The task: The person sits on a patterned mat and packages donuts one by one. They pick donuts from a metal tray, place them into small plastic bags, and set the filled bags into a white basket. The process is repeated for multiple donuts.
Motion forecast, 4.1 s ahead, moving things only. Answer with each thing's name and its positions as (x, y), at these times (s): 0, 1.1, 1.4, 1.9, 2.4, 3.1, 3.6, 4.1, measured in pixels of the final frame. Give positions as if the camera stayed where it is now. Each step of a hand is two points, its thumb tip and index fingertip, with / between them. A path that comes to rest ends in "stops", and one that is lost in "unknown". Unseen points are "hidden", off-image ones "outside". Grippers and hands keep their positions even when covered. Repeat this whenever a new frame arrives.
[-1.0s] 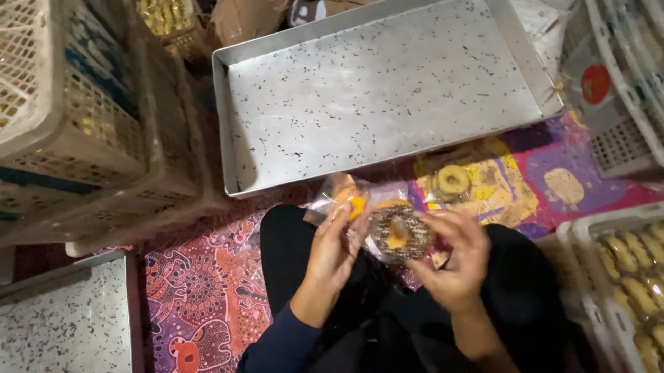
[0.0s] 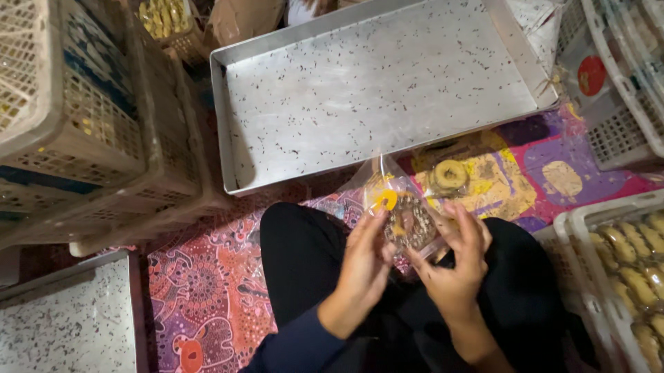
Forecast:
chocolate sprinkle donut: (408, 224) (380, 297) (369, 291) (296, 244) (448, 183) (583, 300) hidden hidden
small clear plastic bag with orange logo: (394, 207) (386, 289) (373, 274) (296, 242) (448, 183) (584, 302) hidden hidden
small stack of bagged donuts: (449, 176) (449, 176) (449, 176) (449, 176) (498, 211) (586, 273) hidden hidden
left hand: (381, 219)/(394, 211) (376, 291)/(381, 289) (338, 248)/(365, 241) (286, 260)/(283, 254) (434, 186)/(433, 177) (452, 209)/(458, 200) (416, 194)/(415, 188) (364, 207)/(363, 201)
right hand: (402, 243)/(456, 202) (472, 248)/(471, 207) (361, 295)/(361, 281) (312, 241)/(314, 248) (447, 181)/(461, 179) (573, 305)/(591, 278) unknown

